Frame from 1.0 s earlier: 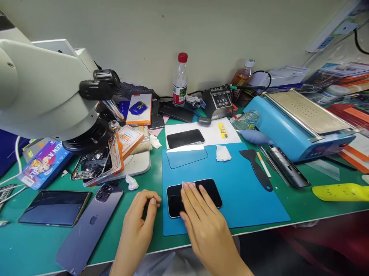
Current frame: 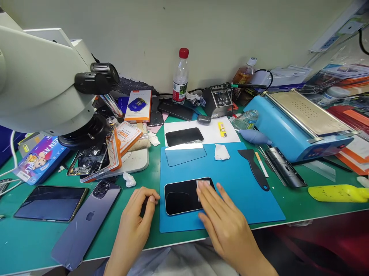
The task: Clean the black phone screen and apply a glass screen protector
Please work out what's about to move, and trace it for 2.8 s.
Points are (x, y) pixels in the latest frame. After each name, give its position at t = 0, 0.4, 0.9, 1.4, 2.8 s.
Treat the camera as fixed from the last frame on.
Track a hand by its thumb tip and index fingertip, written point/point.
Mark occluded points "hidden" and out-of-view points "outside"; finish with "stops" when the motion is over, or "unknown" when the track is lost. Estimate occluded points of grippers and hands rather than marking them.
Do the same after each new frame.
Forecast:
small translucent wet wipe: (203, 185) (210, 202) (217, 199) (230, 214) (243, 192)
left hand: (153, 195)/(158, 201) (153, 196)/(157, 200) (154, 196)/(156, 198) (154, 197)/(154, 197) (173, 210)/(164, 180)
right hand: (204, 215)/(198, 193) (213, 221)/(203, 200) (218, 216)/(214, 200) (237, 216)/(228, 215) (243, 187)/(243, 182)

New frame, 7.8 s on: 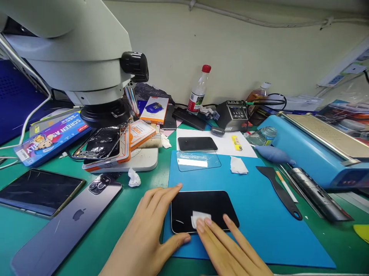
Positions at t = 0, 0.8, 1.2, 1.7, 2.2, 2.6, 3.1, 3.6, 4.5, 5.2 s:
small translucent wet wipe: (201, 219) (186, 216) (180, 209) (174, 201) (204, 211) (227, 219) (261, 251) (271, 210) (272, 208) (271, 205)
left hand: (178, 223)/(183, 186) (173, 226)/(182, 186) (169, 231)/(181, 183) (166, 228)/(178, 181) (172, 229)/(178, 182) (178, 230)/(177, 183) (178, 224)/(176, 185) (181, 225)/(177, 185) (175, 221)/(176, 186) (173, 222)/(177, 185)
right hand: (196, 260)/(193, 223) (183, 257)/(180, 223) unknown

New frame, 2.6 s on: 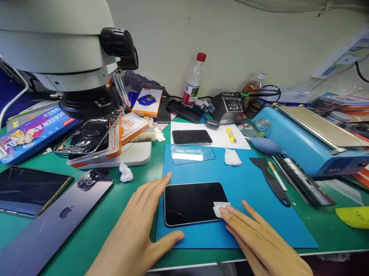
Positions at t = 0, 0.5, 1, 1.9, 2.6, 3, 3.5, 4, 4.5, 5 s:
small translucent wet wipe: (221, 209) (253, 238) (264, 199) (265, 196) (264, 193) stops
white dry cleaning cloth: (232, 157) (232, 157) (232, 157) (232, 157) (236, 159) (242, 165) (224, 206) (221, 204) (219, 201) (208, 187)
left hand: (173, 221)/(172, 176) (172, 216)/(171, 177) (175, 216)/(171, 177) (170, 213)/(171, 178) (168, 214)/(172, 178) (170, 212)/(172, 177) (170, 214)/(173, 177) (170, 214)/(172, 178) (172, 214)/(172, 178) (172, 213)/(174, 177)
right hand: (245, 235)/(226, 219) (263, 229)/(259, 225) (268, 198)/(270, 191) (275, 195)/(266, 187) (246, 163)/(238, 157) (257, 176)/(249, 170) (226, 250)/(225, 211) (209, 254)/(215, 208) (206, 255)/(215, 204) (192, 232)/(203, 189)

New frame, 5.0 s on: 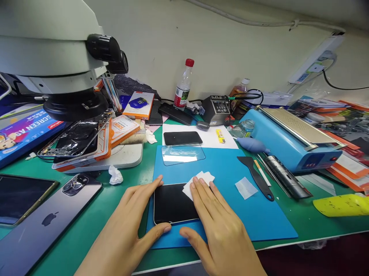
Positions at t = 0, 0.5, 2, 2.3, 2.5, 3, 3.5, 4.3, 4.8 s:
white dry cleaning cloth: (198, 186) (200, 203) (179, 185) (176, 190) (174, 192) (173, 204) (168, 206) (167, 208) (207, 207)
left hand: (162, 212)/(163, 177) (162, 213)/(162, 177) (162, 213)/(164, 177) (160, 219)/(165, 177) (159, 218)/(164, 176) (156, 230)/(164, 176) (157, 227)/(161, 173) (157, 230)/(163, 175) (164, 226)/(161, 175)
right hand: (181, 229)/(192, 187) (184, 253)/(192, 206) (161, 231)/(172, 189) unknown

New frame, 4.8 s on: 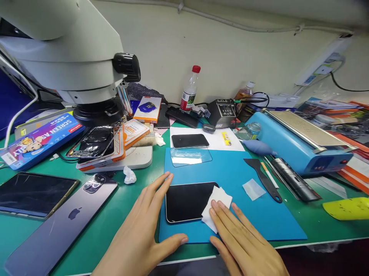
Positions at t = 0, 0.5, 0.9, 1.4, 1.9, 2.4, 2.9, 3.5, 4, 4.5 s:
white dry cleaning cloth: (216, 207) (220, 205) (334, 230) (264, 166) (234, 157) stops
left hand: (175, 224)/(173, 176) (172, 214)/(173, 179) (172, 211)/(172, 175) (170, 213)/(178, 178) (170, 210)/(176, 178) (171, 213)/(173, 179) (171, 212)/(175, 179) (180, 214)/(180, 173) (193, 220)/(185, 169) (186, 216)/(182, 173)
right hand: (220, 238)/(211, 212) (232, 229)/(217, 211) (317, 207)/(311, 201) (267, 157)/(261, 148) (271, 178)/(263, 161) (243, 194)/(236, 182) (246, 197)/(240, 192) (244, 192)/(237, 183) unknown

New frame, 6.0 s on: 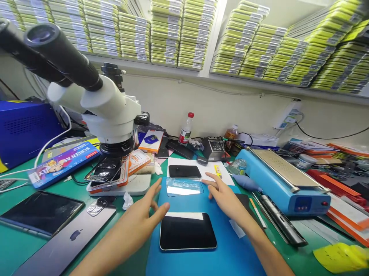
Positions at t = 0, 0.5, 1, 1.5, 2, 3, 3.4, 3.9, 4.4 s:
black-rimmed glass screen protector: (184, 187) (185, 186) (183, 181) (177, 177) (188, 180) (185, 183) (181, 182) (172, 216) (186, 194)
left hand: (164, 201)/(159, 179) (166, 188)/(165, 181) (163, 175)/(163, 173) (159, 170)/(162, 168) unknown
right hand: (202, 182)/(202, 178) (204, 182)/(201, 179) (207, 180)/(202, 174) (208, 183)/(200, 173) (216, 183)/(199, 167) (206, 193)/(199, 171) (218, 182)/(199, 167) (224, 203)/(195, 174) (225, 193)/(198, 181)

